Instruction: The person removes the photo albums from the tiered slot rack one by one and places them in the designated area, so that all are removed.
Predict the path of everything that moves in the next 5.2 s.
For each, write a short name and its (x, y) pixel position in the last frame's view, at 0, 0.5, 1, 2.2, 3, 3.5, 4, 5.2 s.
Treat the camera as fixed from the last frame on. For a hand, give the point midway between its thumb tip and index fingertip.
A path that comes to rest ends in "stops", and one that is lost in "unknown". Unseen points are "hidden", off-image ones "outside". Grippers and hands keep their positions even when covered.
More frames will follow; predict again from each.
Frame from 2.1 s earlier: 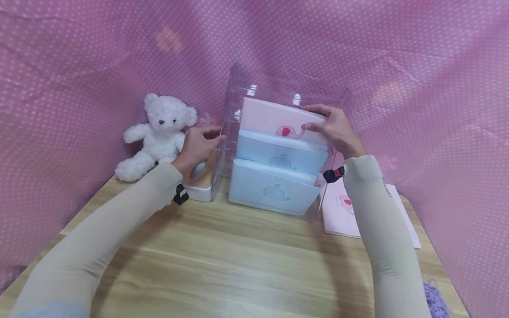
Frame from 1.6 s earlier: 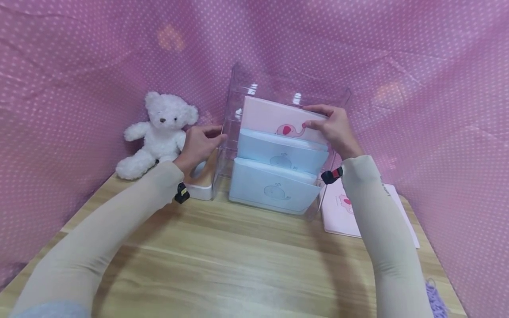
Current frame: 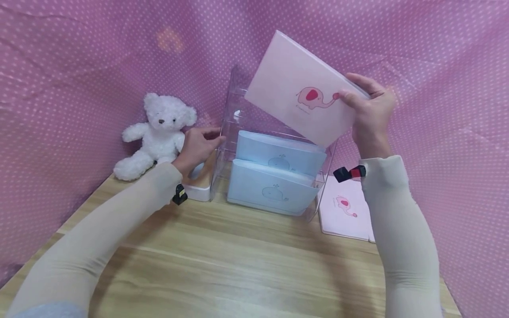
pink elephant photo album: (306, 90) (293, 112) (278, 171) (236, 218) (214, 230) (207, 232) (201, 234) (193, 233)
right hand: (337, 84) (326, 104) (305, 156) (256, 197) (236, 205) (230, 208) (223, 211) (219, 209)

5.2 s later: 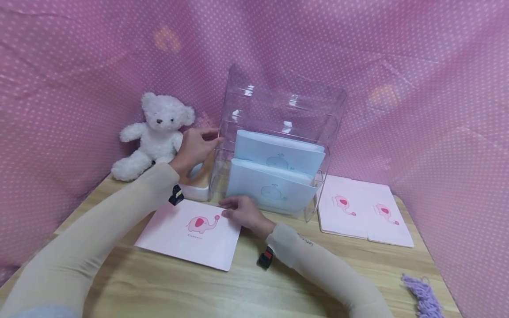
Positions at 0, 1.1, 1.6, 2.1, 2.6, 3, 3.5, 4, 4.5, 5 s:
blue whale photo album: (278, 155) (278, 155) (278, 155) (278, 155) (278, 154) (277, 154) (277, 154) (282, 151) (295, 136) (308, 139)
right hand: (217, 209) (301, 130) (311, 136) (305, 144) (298, 151) (296, 149) (296, 148) (303, 140) (321, 123) (339, 128)

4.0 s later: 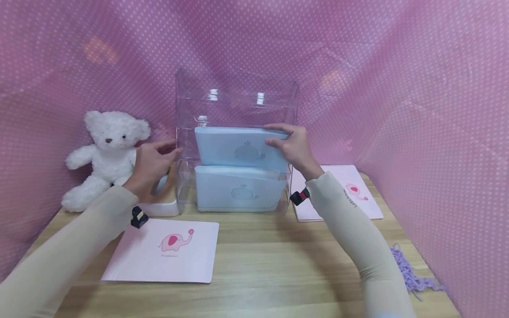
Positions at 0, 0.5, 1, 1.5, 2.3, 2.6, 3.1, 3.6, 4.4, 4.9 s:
blue whale photo album: (242, 149) (250, 132) (261, 133) (266, 168) (266, 230) (267, 238) (266, 246) (263, 251) stops
right hand: (261, 135) (274, 116) (291, 118) (291, 149) (283, 202) (283, 210) (280, 217) (275, 223) (274, 223) (276, 216)

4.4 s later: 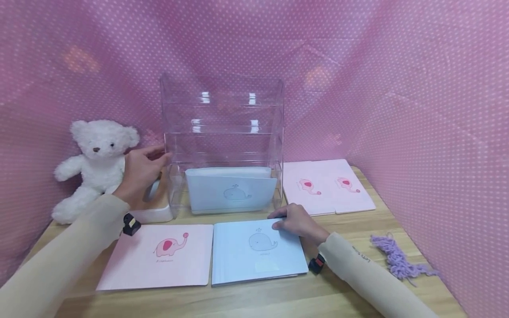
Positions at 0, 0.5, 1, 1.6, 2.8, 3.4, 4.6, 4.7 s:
blue whale photo album: (231, 192) (231, 192) (231, 192) (230, 190) (222, 191) (225, 191) (255, 170) (261, 169)
right hand: (267, 222) (269, 214) (273, 181) (247, 170) (234, 177) (237, 176) (275, 155) (281, 154)

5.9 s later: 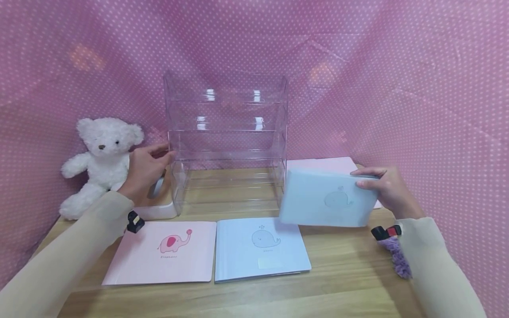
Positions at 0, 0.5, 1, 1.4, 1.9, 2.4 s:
blue whale photo album: (329, 199) (337, 224) (342, 230) (339, 235) (345, 239) hidden
right hand: (348, 179) (350, 197) (351, 202) (341, 210) (344, 216) unknown

